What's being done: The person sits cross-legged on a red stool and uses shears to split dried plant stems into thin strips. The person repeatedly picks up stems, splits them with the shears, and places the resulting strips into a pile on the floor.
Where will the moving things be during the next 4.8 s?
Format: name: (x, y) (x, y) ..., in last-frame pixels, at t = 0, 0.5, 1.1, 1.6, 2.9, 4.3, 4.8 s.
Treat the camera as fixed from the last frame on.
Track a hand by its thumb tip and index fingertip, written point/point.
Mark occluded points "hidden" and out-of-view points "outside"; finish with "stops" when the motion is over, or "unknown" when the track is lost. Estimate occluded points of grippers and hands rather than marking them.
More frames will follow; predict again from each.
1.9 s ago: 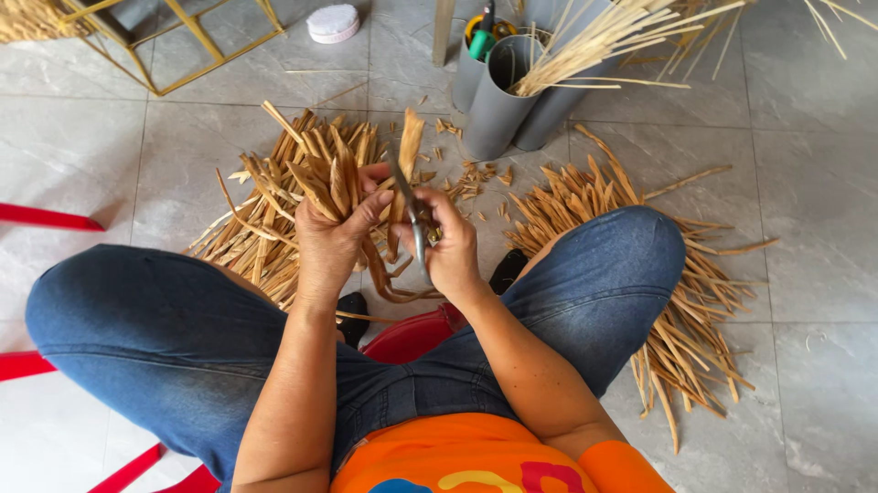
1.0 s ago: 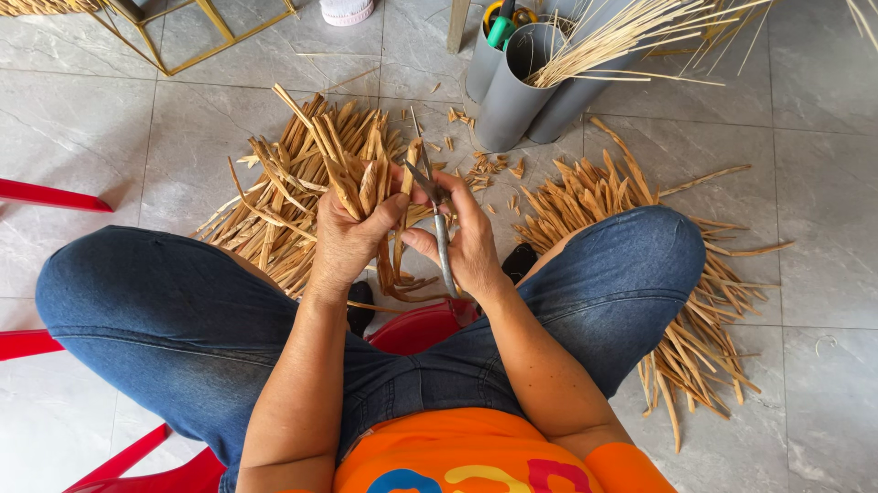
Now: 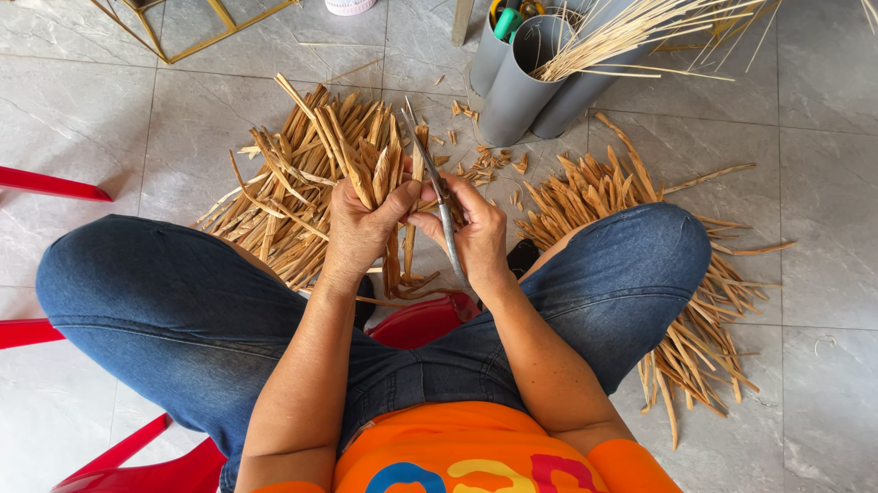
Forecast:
metal shears: (440, 192) (444, 189) (477, 167) (476, 158) (465, 185) (450, 186) (459, 184)
bundle of dried stems: (376, 194) (381, 194) (314, 143) (362, 186) (383, 183) stops
dried plant stem: hidden hidden hidden hidden (444, 167) (427, 174) (418, 176)
left hand: (412, 187)/(411, 168) (414, 185)/(413, 167) (328, 104)/(323, 103) (362, 182)/(352, 177) (423, 184)/(418, 174) (427, 187)/(418, 174) (419, 180)/(417, 174)
right hand: (409, 219)/(429, 175) (415, 211)/(430, 179) (449, 178)/(452, 162) (450, 170)/(453, 157) (433, 204)/(456, 162) (421, 215)/(441, 177) (424, 206)/(444, 171)

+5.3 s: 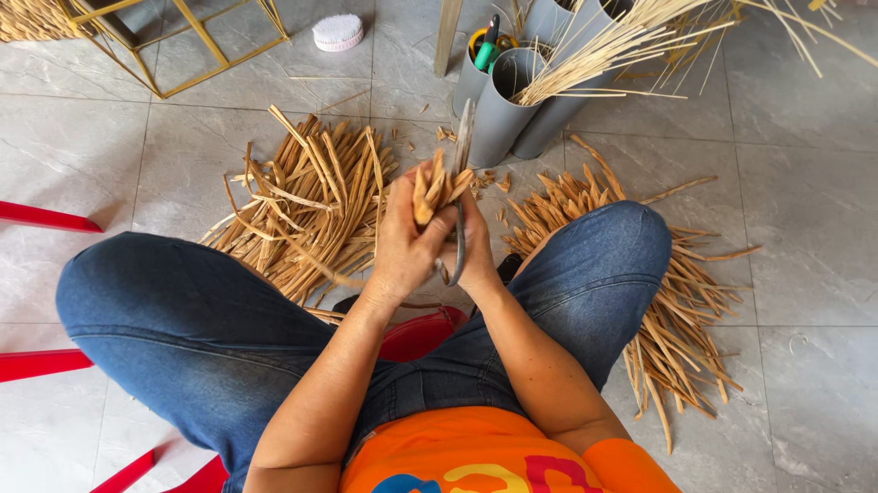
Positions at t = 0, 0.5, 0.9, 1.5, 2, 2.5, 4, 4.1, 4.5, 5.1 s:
metal shears: (458, 185) (466, 195) (459, 196) (461, 192) (462, 194) (463, 192) hidden outside (621, 206) (662, 132)
bundle of dried stems: (432, 203) (433, 209) (427, 210) (430, 202) (431, 207) (431, 200) hidden outside (634, 236) hidden
left hand: (455, 211)/(435, 168) (506, 479)/outside outside outside outside outside (400, 238)/(404, 193) (401, 234)/(405, 192) (367, 149)/(364, 125) (346, 187)/(338, 177)
right hand: (416, 227)/(438, 177) (424, 211)/(436, 187) stops

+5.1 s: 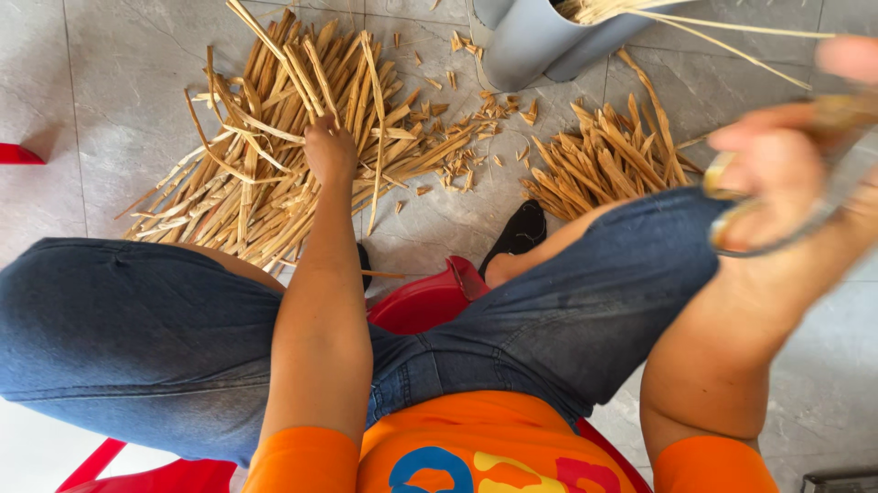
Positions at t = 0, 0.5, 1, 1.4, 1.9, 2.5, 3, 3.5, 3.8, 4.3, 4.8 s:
metal shears: (830, 151) (499, 82) (520, 63) (534, 69) (527, 82) (522, 91) (516, 95) (529, 88) (515, 82) (507, 65) (541, 68)
bundle of dried stems: (324, 123) (326, 112) (430, 18) (491, 67) (497, 78) (498, 85) (484, 82) (301, 114) (331, 173) (397, 98) (427, 101)
dried plant stem: hidden (290, 46) (290, 46) (290, 46) (290, 46) (290, 46) (290, 46) (290, 46) (301, 81) (428, 49) (521, 55)
left hand: (340, 123)/(329, 108) (340, 118)/(327, 103) (426, 26)/(434, 7) (484, 63)/(497, 45) (499, 73)/(500, 54) (502, 75)/(502, 63) (488, 64)/(491, 56) (276, 39)/(282, 43) (326, 107)/(316, 121) (422, 59)/(417, 42) (473, 78)/(471, 63)
right hand: (755, 148)/(796, 117) (482, 121)/(503, 73) (486, 112)/(518, 59) (493, 114)/(532, 58) (479, 129)/(531, 59) (485, 131)/(516, 75) (480, 130)/(501, 88) (492, 112)/(506, 86) (481, 106)/(494, 78) (474, 101)/(492, 62) (497, 106)/(523, 64)

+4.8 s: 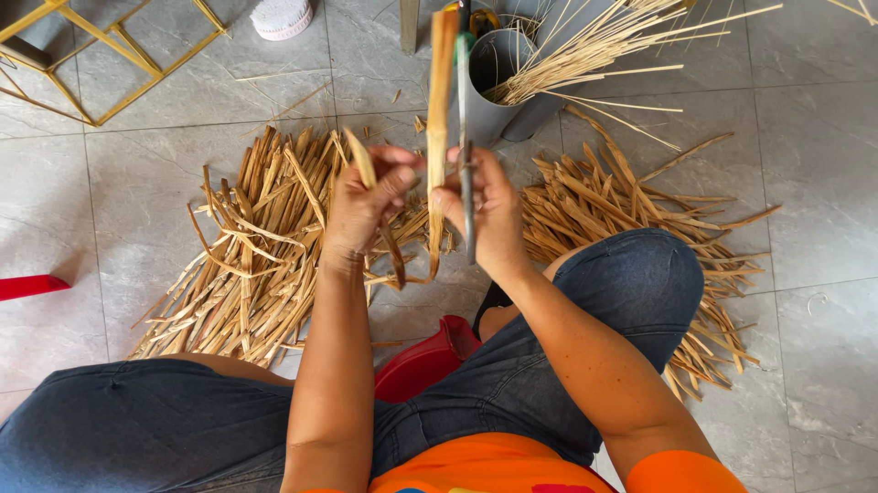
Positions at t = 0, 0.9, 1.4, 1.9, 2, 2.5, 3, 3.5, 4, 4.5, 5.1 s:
metal shears: (465, 157) (431, 187) (431, 188) (431, 191) (431, 191) (432, 194) (441, 187) (439, 179) (441, 169) (443, 173) (405, 200)
bundle of dried stems: (375, 199) (366, 210) (374, 211) (376, 209) (376, 209) (372, 203) (301, 193) (347, 233) (361, 217) (384, 208) (323, 194)
dried plant stem: (436, 157) (378, 194) (402, 197) (403, 202) (402, 202) (394, 199) (294, 175) hidden hidden hidden hidden
dried plant stem: hidden hidden hidden hidden hidden hidden (344, 182) (353, 189) (364, 172) (402, 141) (344, 172)
left hand: (410, 174)/(407, 162) (383, 170)/(381, 141) (399, 177)/(394, 162) (400, 173)/(397, 165) (401, 172)/(398, 164) (397, 167)/(401, 163) (272, 132)/(288, 144) (351, 193)/(346, 207) (374, 170)/(368, 166) (410, 172)/(412, 158) (337, 147)/(339, 131)
right hand: (435, 193)/(449, 157) (402, 236)/(425, 169) (399, 239)/(429, 168) (403, 233)/(424, 178) (404, 231)/(425, 179) (405, 226)/(420, 179) (413, 210)/(423, 186) (412, 199)/(420, 178) (416, 194)/(426, 168) (418, 208)/(430, 172) (389, 235)/(404, 198)

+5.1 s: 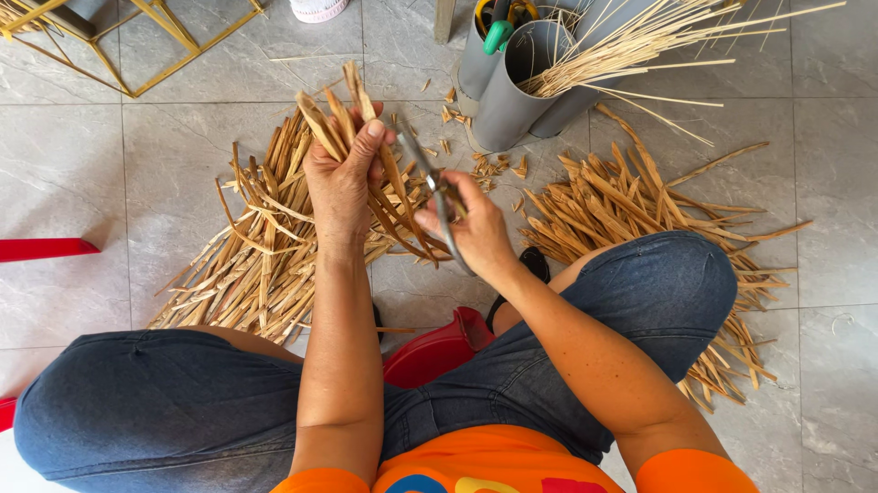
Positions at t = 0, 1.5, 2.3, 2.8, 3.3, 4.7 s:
metal shears: (434, 185) (457, 164) (491, 142) (525, 141) (470, 158) (461, 167)
bundle of dried stems: (357, 171) (340, 217) (394, 190) (442, 192) (409, 183) (408, 183)
dried plant stem: hidden (329, 162) (436, 132) (489, 160) (435, 158) (437, 166)
left hand: (375, 125)/(376, 110) (340, 183)/(341, 179) (426, 153)/(429, 140) (485, 186)/(473, 159) (429, 147)/(430, 131) (426, 148)/(431, 146)
right hand: (416, 218)/(432, 183) (436, 191)/(448, 161) (460, 168)/(480, 124) (491, 163)/(515, 121) (444, 201)/(473, 141) (430, 215)/(465, 150)

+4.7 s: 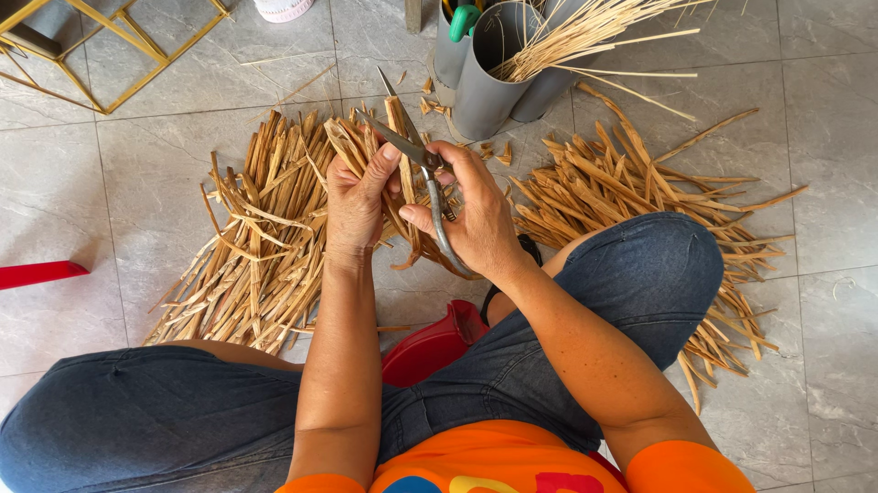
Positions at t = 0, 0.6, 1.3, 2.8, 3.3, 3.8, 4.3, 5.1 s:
metal shears: (428, 164) (429, 168) (436, 168) (443, 159) (477, 139) (418, 182) (437, 162) (434, 164)
bundle of dried stems: (376, 185) (376, 181) (386, 184) (343, 209) (408, 219) (346, 194) (352, 190) (386, 196)
dried plant stem: hidden hidden hidden (358, 148) (450, 147) (386, 171) (386, 167) (413, 154)
left hand: (391, 148)/(397, 145) (394, 149)/(398, 139) (410, 154)/(413, 146) (360, 185)/(358, 185) (444, 222)/(442, 203) (367, 154)/(369, 137) (376, 152)/(367, 144) (416, 163)/(411, 161)
right hand: (400, 216)/(431, 146) (402, 209)/(423, 155) (409, 204)/(427, 156) (416, 176)/(427, 151) (442, 167)/(457, 131) (400, 227)/(402, 184) (410, 205)/(432, 151) (405, 208)/(429, 151)

